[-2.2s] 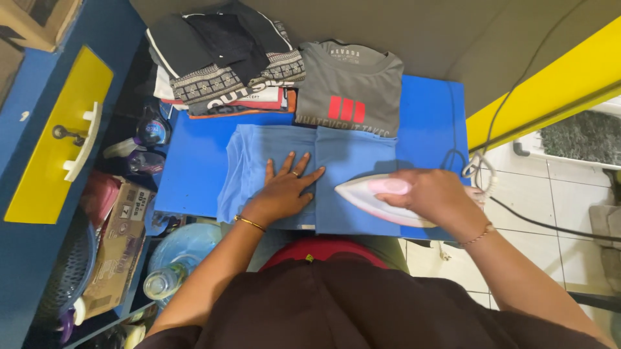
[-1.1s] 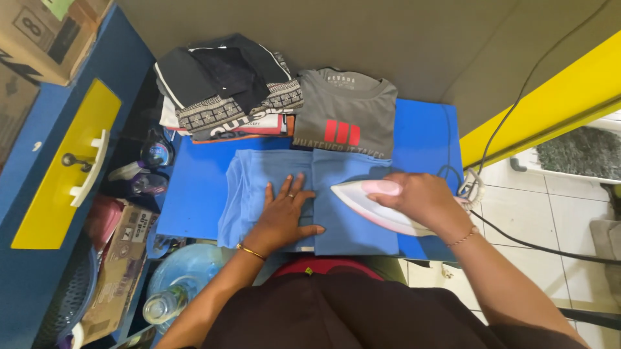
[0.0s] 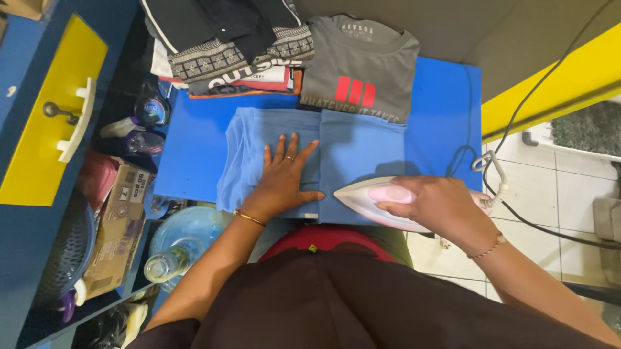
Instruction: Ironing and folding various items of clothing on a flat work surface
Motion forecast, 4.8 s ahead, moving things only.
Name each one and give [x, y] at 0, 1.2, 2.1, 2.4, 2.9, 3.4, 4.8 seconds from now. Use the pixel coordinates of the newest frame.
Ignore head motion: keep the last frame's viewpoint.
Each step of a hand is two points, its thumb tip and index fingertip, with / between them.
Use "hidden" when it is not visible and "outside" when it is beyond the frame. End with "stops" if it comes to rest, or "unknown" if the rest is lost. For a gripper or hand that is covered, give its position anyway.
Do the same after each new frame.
pink and white iron: [393, 204] [459, 185] [462, 117] stops
left hand: [322, 199]/[314, 140] [320, 197]/[325, 160] [324, 196]/[326, 162] [332, 201]/[329, 163] [331, 201]/[331, 162] [329, 202]/[328, 165] [334, 203]/[333, 165]
right hand: [384, 207]/[393, 183] [448, 165]/[461, 157] [366, 167]/[382, 138] [364, 179]/[385, 148] [377, 124]/[379, 125] [323, 150]/[326, 125] [392, 169]/[396, 160]

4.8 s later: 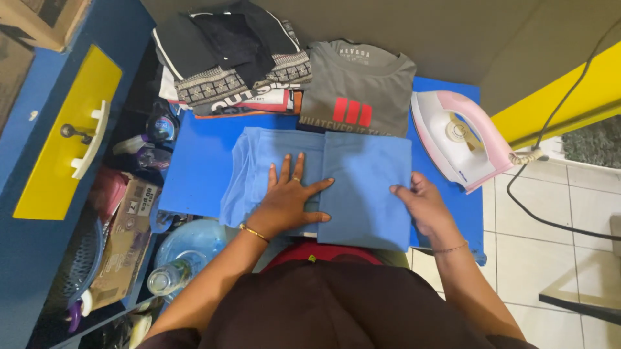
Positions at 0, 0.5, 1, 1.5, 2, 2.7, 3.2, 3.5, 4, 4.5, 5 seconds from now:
light blue T-shirt: [320, 186] [338, 187] [310, 178] [346, 189] stops
left hand: [332, 220]/[332, 182] [326, 179]/[323, 149] [261, 155]/[261, 140] [314, 191]/[311, 158] [318, 194]/[319, 160] [313, 194]/[311, 159] [313, 188]/[316, 155] [328, 181]/[327, 154] [348, 185]/[341, 156] [335, 196]/[325, 168] [320, 203]/[313, 178]
right hand: [391, 187]/[395, 177] [385, 179]/[401, 150] [273, 181]/[279, 146] [338, 203]/[344, 174] [342, 150]/[349, 137] [325, 165]/[325, 143] [339, 197]/[351, 164] [337, 196]/[349, 163] [353, 183]/[363, 153] [433, 107]/[451, 86] [470, 112]/[481, 109]

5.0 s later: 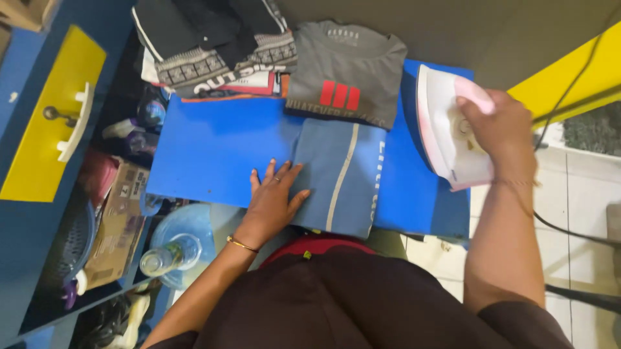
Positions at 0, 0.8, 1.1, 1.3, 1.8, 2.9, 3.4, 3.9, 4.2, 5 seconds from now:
pink and white iron: [458, 128] [365, 186] [372, 207] [388, 191] [405, 167] [451, 133] stops
light blue T-shirt: [338, 177] [338, 177] [338, 177] [338, 177] [338, 177] [330, 181] [334, 142] [326, 171] [318, 176] [335, 176]
left hand: [307, 192]/[301, 167] [291, 192]/[295, 187] [291, 188]/[297, 185] [307, 190]/[310, 169] [333, 197]/[320, 166] [303, 138]/[298, 125] [302, 137]/[297, 114] [254, 143]/[261, 137] [286, 180]/[266, 164] [289, 160]/[282, 127]
right hand: [458, 101]/[470, 98] [348, 178]/[351, 166] [359, 217]/[356, 189] [384, 192]/[388, 166] [397, 154]/[406, 136] [369, 176]/[390, 160] [379, 176]/[379, 160] [323, 219]/[316, 205] [333, 180]/[344, 150] [369, 158]/[392, 130]

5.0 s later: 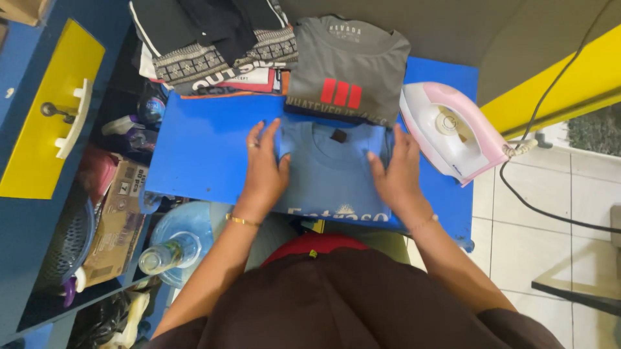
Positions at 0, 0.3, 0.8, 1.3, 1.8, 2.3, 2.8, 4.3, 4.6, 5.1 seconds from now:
pink and white iron: [451, 130] [451, 130] [451, 123] [448, 126] [338, 181] [341, 194] [376, 175] [453, 138] stops
light blue T-shirt: [334, 173] [333, 169] [333, 169] [333, 169] [333, 169] [333, 169] [333, 169] [334, 174] [338, 183] [360, 53]
left hand: [287, 156]/[280, 122] [318, 176]/[308, 148] [296, 153]/[289, 133] [288, 124]/[283, 121] [282, 123]/[282, 122] [284, 122]/[285, 121] [295, 148]/[285, 116] [305, 169]/[289, 138] [302, 167]/[301, 139] [317, 56]/[322, 24]
right hand: [369, 154]/[392, 126] [324, 179]/[342, 146] [405, 126]/[425, 97] [448, 103]/[464, 105] [330, 188]/[342, 171] [339, 202]/[346, 178] [371, 178]/[384, 158] [365, 182]/[380, 152] [364, 187]/[366, 156] [387, 68]/[406, 37]

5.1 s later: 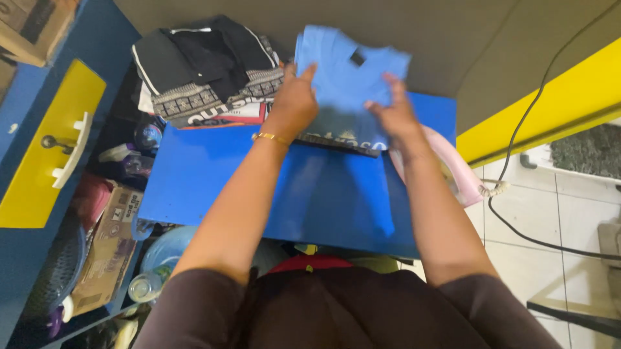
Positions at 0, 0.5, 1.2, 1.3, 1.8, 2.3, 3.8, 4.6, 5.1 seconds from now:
light blue T-shirt: [347, 85] [334, 88] [333, 97] stops
folded patterned and black garment bundle: [209, 70] [209, 70] [209, 70] [209, 70] [209, 70] [209, 70] [189, 61] [290, 176] [297, 193]
left hand: [307, 88]/[312, 60] [328, 103]/[332, 76] [320, 106]/[312, 83] [321, 108]/[313, 84] [305, 123]/[335, 105] [312, 124]/[330, 109] [214, 76]/[214, 50] [244, 150]/[291, 150] [267, 177]/[284, 178]
right hand: [373, 99]/[390, 71] [342, 92]/[350, 66] [358, 139]/[334, 106] [361, 136]/[332, 107] [362, 141]/[336, 110] [330, 114]/[333, 87] [311, 120]/[294, 115] [312, 217]/[282, 183] [271, 186]/[294, 147]

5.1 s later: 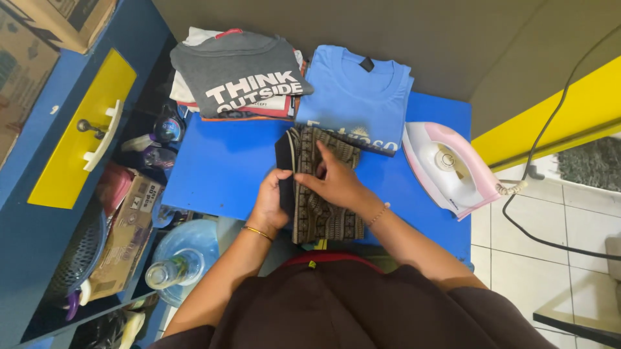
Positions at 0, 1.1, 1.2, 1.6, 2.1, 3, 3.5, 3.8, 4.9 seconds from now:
folded patterned and black garment bundle: [321, 186] [335, 187] stops
left hand: [291, 171]/[306, 173] [298, 170]/[301, 145] [321, 178]/[320, 157] [320, 182]/[315, 160] [309, 161]/[309, 145] [297, 142]/[293, 142] [291, 140]/[287, 142] [290, 135]/[283, 140] [319, 177]/[318, 167]
right hand: [297, 178]/[318, 143] [381, 199]/[389, 176] [364, 195]/[372, 174] [364, 197]/[374, 175] [359, 175]/[361, 159] [357, 175]/[359, 157] [357, 175]/[358, 157] [357, 175]/[359, 157] [365, 186]/[364, 172]

